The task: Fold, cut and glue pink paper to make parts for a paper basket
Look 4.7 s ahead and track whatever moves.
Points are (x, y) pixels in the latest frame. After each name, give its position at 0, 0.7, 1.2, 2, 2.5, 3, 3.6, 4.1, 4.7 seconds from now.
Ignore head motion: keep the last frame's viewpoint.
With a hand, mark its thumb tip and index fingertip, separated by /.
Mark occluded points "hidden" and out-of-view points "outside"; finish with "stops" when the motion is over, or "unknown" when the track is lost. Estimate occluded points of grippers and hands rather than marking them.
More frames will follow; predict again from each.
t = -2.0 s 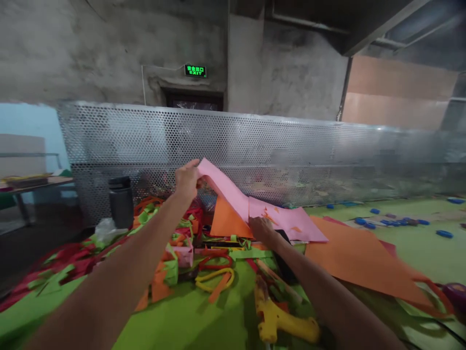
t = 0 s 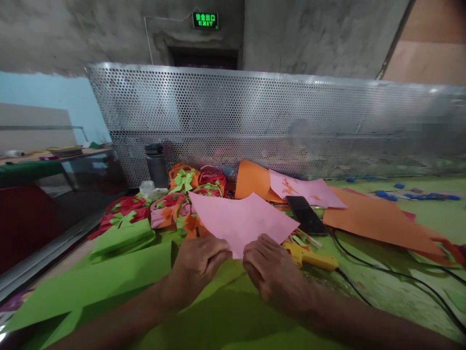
pink paper sheet: (240, 220) (210, 201) (201, 210) (207, 227) (206, 282) (184, 324) (201, 291) (205, 297) (201, 293)
left hand: (229, 250)/(234, 256) (166, 179)/(169, 187) (138, 162)/(134, 157) (211, 273)/(219, 274) outside outside (210, 287)/(191, 305) (200, 280)/(182, 296) (201, 273)/(188, 292)
right hand: (246, 261)/(244, 269) (263, 220)/(265, 230) (265, 246)/(260, 255) (266, 251)/(257, 238) (274, 331)/(265, 330) outside (276, 318)/(254, 277) (280, 290)/(257, 261) (268, 276)/(261, 258)

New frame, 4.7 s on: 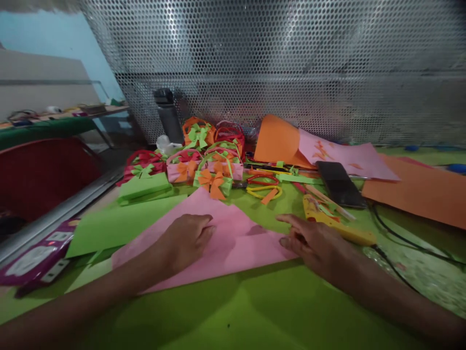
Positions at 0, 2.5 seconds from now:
pink paper sheet: (213, 243) (228, 239)
right hand: (283, 239)/(277, 221) (276, 279)/(265, 266)

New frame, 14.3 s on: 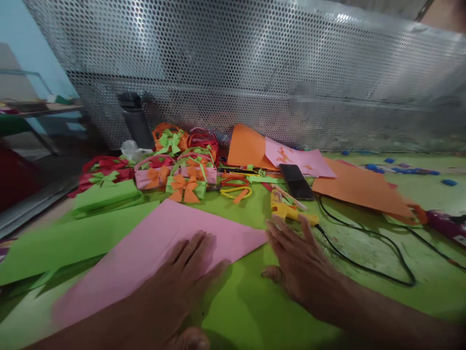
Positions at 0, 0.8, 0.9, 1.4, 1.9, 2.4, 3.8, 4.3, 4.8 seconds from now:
pink paper sheet: (164, 253) (173, 246) (175, 245) (179, 247) (178, 253) (145, 248) (130, 250) (133, 248) (135, 248)
right hand: (259, 267)/(260, 233) (243, 246)/(222, 231) (241, 245)/(221, 234) (242, 245)/(225, 230) (240, 246)/(224, 232) (218, 246)/(201, 235) (218, 260)/(230, 253) (239, 249)/(251, 247) (257, 237)/(269, 236)

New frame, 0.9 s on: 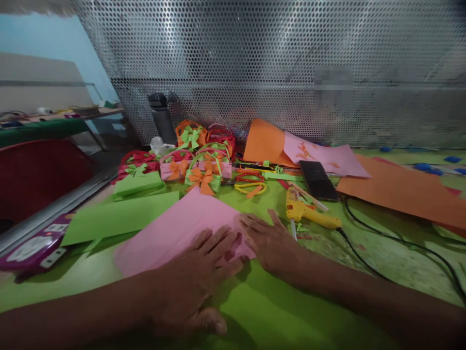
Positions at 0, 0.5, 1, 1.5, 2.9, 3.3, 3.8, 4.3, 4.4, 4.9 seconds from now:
pink paper sheet: (189, 231) (193, 233) (192, 239) (164, 230) (153, 230) (155, 229) (157, 230) (157, 230) (156, 230) (153, 229)
left hand: (224, 340)/(247, 257) outside/(208, 274) (118, 301)/(142, 280) (202, 276)/(226, 249) (193, 292)/(214, 251) (191, 293)/(212, 252) (192, 292)/(211, 251) (191, 288)/(211, 250) (190, 286)/(212, 250) (186, 269)/(197, 271)
right hand: (251, 239)/(233, 226) (252, 239)/(237, 223) (250, 240)/(235, 225) (228, 237)/(213, 225) (227, 250)/(239, 245) (249, 243)/(260, 242) (268, 233)/(280, 233) (269, 226)/(275, 227) (260, 224)/(270, 230) (200, 266)/(211, 254)

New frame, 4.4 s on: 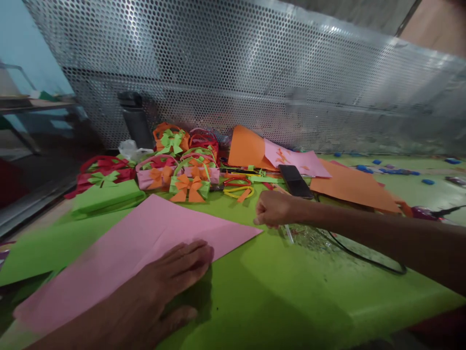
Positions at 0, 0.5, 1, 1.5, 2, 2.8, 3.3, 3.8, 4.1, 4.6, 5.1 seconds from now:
pink paper sheet: (144, 248) (140, 247) (143, 244) (142, 246) (154, 247) (202, 232) (210, 226) (207, 236) (202, 237) (200, 240) (202, 234)
left hand: (189, 305)/(212, 259) (186, 286)/(198, 285) (189, 285)/(196, 284) (188, 287)/(197, 275) (202, 316)/(220, 256) (225, 244)/(220, 257) (245, 260)/(228, 274) (212, 275)/(195, 287) (186, 282)/(158, 301) (152, 292)/(113, 315) (231, 314)/(223, 248)
right hand: (255, 226)/(265, 230) (200, 279)/(209, 264) (224, 258)/(237, 251) (260, 235)/(272, 234) (250, 233)/(251, 237) (255, 251)/(262, 247) (251, 248)/(256, 249) (251, 250)/(256, 248) (251, 251)/(257, 249) (252, 250)/(258, 250) (255, 249)/(260, 248)

